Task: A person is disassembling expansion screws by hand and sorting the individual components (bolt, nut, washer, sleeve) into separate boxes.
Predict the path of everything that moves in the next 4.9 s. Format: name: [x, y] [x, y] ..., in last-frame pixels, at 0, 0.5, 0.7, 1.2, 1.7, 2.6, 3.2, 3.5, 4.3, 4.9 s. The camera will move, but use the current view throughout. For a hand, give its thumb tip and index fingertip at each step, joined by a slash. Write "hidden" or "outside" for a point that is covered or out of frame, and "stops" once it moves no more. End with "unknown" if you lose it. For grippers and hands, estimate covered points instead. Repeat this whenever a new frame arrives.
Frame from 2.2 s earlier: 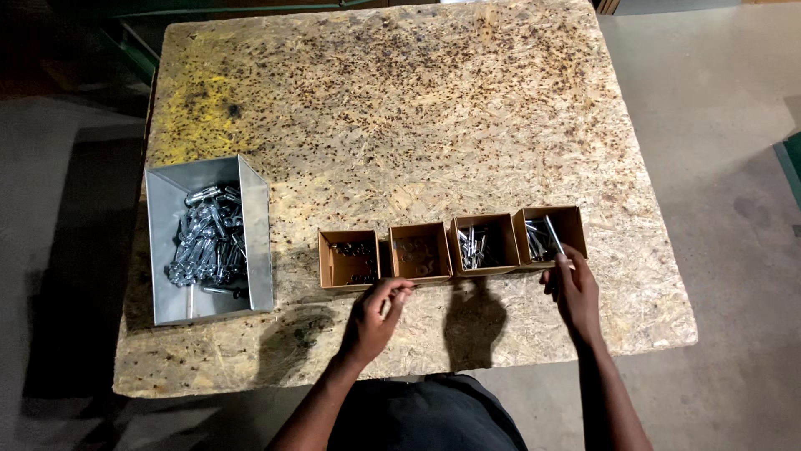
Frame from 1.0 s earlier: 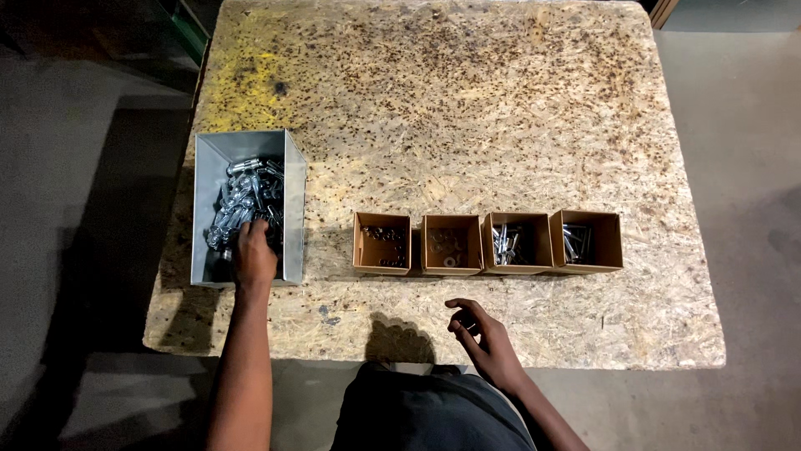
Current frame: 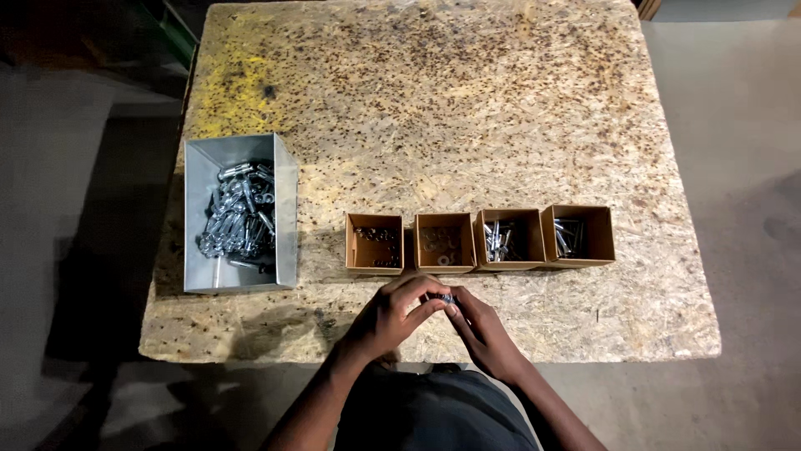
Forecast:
steel expansion screw bolt: [443, 299] [450, 301] [452, 298] [444, 306] [437, 301] [437, 302] [438, 296] [441, 301] [470, 300] [502, 304]
left hand: [442, 306]/[444, 293] [448, 300]/[442, 290] [442, 303]/[435, 301] [440, 309]/[447, 296] [437, 300]/[430, 297] [428, 299]/[441, 297] [396, 255]/[390, 243] [428, 309]/[441, 282] [458, 288]/[475, 273] [493, 277]/[492, 274]
right hand: [446, 308]/[437, 301] [445, 311]/[443, 311] [450, 308]/[442, 305] [441, 312]/[431, 302] [434, 312]/[429, 309] [440, 305]/[428, 302] [440, 302]/[427, 300] [444, 304]/[432, 301] [479, 300]/[462, 312] [514, 299]/[484, 311]

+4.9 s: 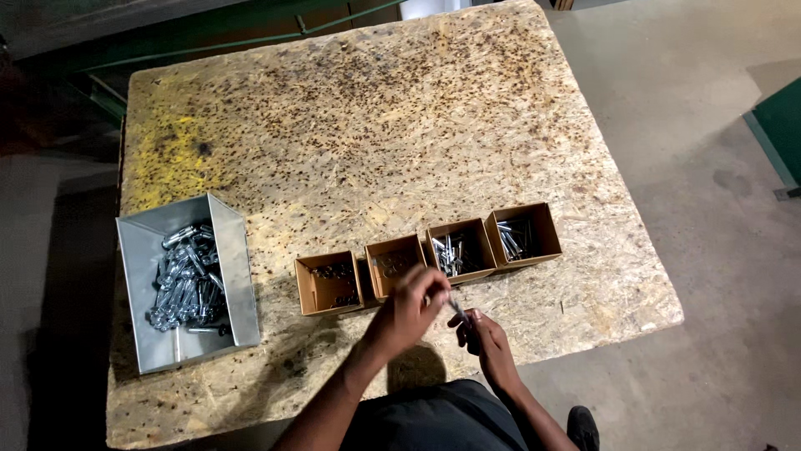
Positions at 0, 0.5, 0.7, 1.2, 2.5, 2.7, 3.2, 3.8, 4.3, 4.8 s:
steel expansion screw bolt: [463, 318] [459, 323] [492, 292] [512, 245] hidden hidden hidden hidden hidden hidden
steel expansion screw bolt: hidden hidden hidden hidden [207, 304] [196, 298] [368, 334] [401, 337] [411, 327] [403, 330]
left hand: [447, 296]/[445, 293] [440, 296]/[442, 266] [426, 326]/[430, 297] [383, 331]/[388, 302] [211, 310]/[208, 297] [204, 301]/[200, 294] [357, 331]/[360, 321] [394, 329]/[391, 334] [392, 328]/[401, 320] [401, 337]/[409, 321]
right hand: [474, 312]/[448, 328] [464, 323]/[454, 322] [491, 300]/[488, 285] [510, 251]/[520, 228] [406, 359]/[390, 340] [405, 363]/[390, 339] [387, 357]/[383, 327] [400, 348]/[395, 348] [412, 335]/[406, 341] [404, 340]/[392, 331]

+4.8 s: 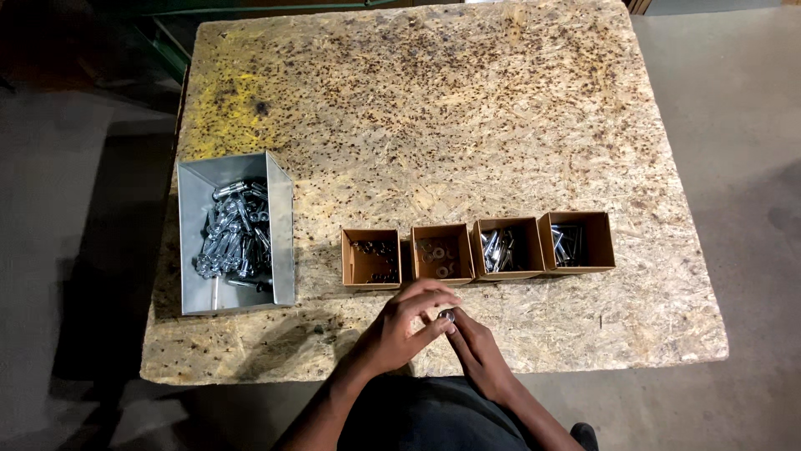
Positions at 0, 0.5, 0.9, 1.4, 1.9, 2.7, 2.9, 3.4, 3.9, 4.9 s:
steel expansion screw bolt: [447, 316] [445, 313] [447, 318] [446, 318] [443, 312] [444, 316] [448, 313] [469, 299] [477, 310] [573, 228]
left hand: [447, 322]/[457, 308] [450, 315]/[447, 311] [451, 307]/[435, 316] [452, 304]/[435, 309] [440, 313]/[441, 308] [434, 329]/[454, 301] [446, 324]/[461, 305] [445, 284]/[457, 257] [474, 310]/[476, 300] [465, 276]/[471, 266]
right hand: [446, 326]/[433, 315] [446, 320]/[437, 325] [443, 324]/[433, 325] [442, 323]/[434, 328] [439, 320]/[427, 320] [445, 320]/[433, 319] [450, 317]/[436, 315] [466, 303]/[452, 307] [473, 321]/[466, 319] [578, 250]/[580, 228]

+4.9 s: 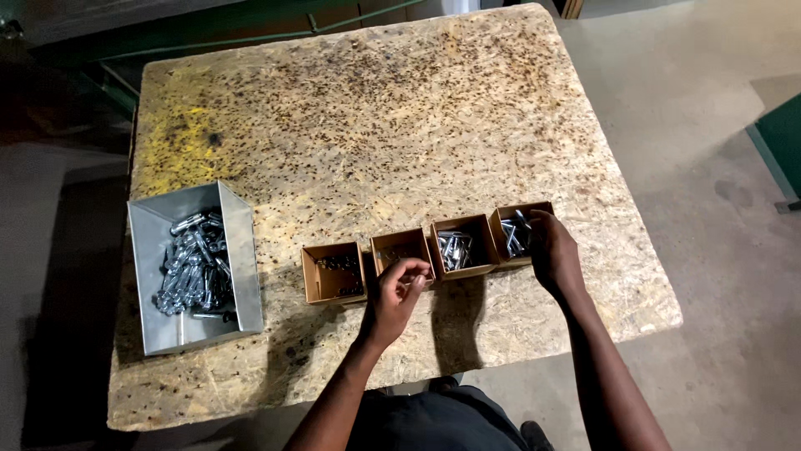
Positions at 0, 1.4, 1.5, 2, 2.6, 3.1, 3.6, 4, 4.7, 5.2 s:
small cardboard box of nuts: [334, 273] [339, 260] [338, 255] [334, 233] stops
small cardboard box of washers: [400, 257] [400, 242] [399, 233] [399, 213] stops
small cardboard box of sleeves: [464, 247] [464, 247] [464, 247] [464, 247] [464, 247] [467, 230] [462, 207] [460, 203] stops
small cardboard box of bolts: [523, 232] [523, 232] [523, 232] [523, 232] [523, 232] [528, 227] [521, 196] [518, 190] stops
left hand: [423, 276]/[429, 267] [346, 298]/[314, 283] [347, 291]/[315, 277] [346, 267]/[309, 255] [442, 294]/[418, 264] [462, 268]/[439, 256] [458, 240]/[442, 242] [455, 236]/[438, 232] [288, 295]/[280, 282] [217, 305]/[209, 295]
right hand: [529, 239]/[529, 218] [394, 277]/[406, 284] [394, 268]/[408, 280] [401, 245]/[412, 262] [503, 280]/[550, 267] [514, 262]/[547, 248] [505, 229]/[537, 215] [510, 224]/[548, 204] [454, 276]/[450, 269] [396, 301]/[393, 292]

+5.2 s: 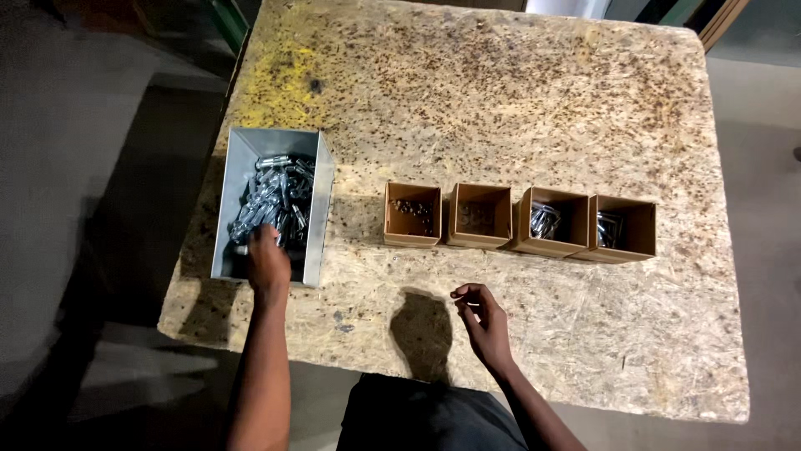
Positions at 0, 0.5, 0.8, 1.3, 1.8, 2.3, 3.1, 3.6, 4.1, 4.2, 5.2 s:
steel expansion screw bolt: hidden [362, 252] [440, 299] [450, 290] [455, 279] [462, 270] [467, 255] [487, 252] [520, 261] [533, 264] [609, 264]
left hand: [281, 248]/[277, 237] [357, 255]/[354, 252] [442, 303]/[440, 295] [450, 279]/[446, 285] [447, 273]/[451, 267] [457, 269]/[462, 256] [437, 224]/[437, 231] [478, 259]/[496, 241] [500, 230]/[515, 205] [528, 256]/[544, 238] [519, 238]/[535, 233]
right hand: [459, 303]/[458, 293] [442, 305]/[441, 288] [437, 310]/[426, 300] [449, 299]/[441, 290] [460, 288]/[448, 281] [460, 275]/[446, 265] [468, 261]/[459, 251] [489, 254]/[475, 246] [521, 270]/[513, 254] [532, 275]/[531, 250] [603, 274]/[597, 253]

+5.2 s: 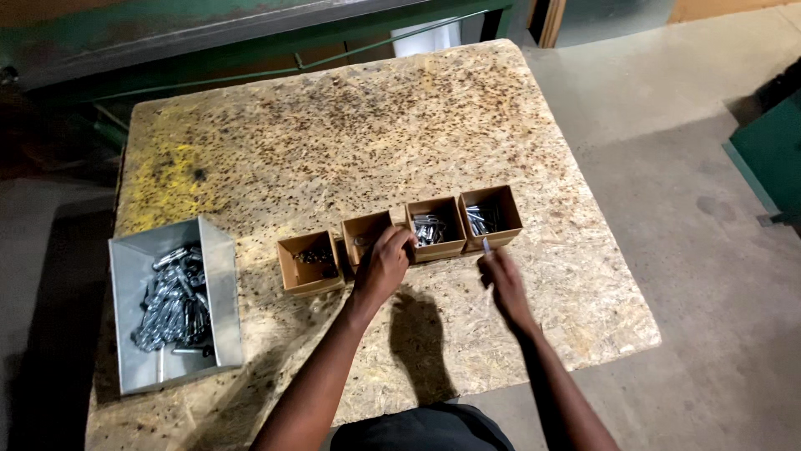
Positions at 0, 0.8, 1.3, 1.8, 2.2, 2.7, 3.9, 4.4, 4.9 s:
steel expansion screw bolt: hidden hidden hidden hidden hidden [191, 337] [358, 315] stops
left hand: [404, 252]/[414, 243] [240, 313]/[248, 297] [190, 343]/[186, 332] [199, 351]/[206, 334] [219, 350]/[215, 335] [203, 338]/[203, 339] [346, 312]/[347, 316] [350, 318]/[348, 312] [348, 318]/[346, 304]
right hand: [484, 258]/[477, 242] [448, 252]/[447, 230] [371, 321]/[363, 303] [351, 347]/[340, 330] [341, 355]/[328, 341] [345, 354]/[333, 342] [362, 327]/[356, 315] [356, 324]/[348, 312] [360, 321]/[351, 301]

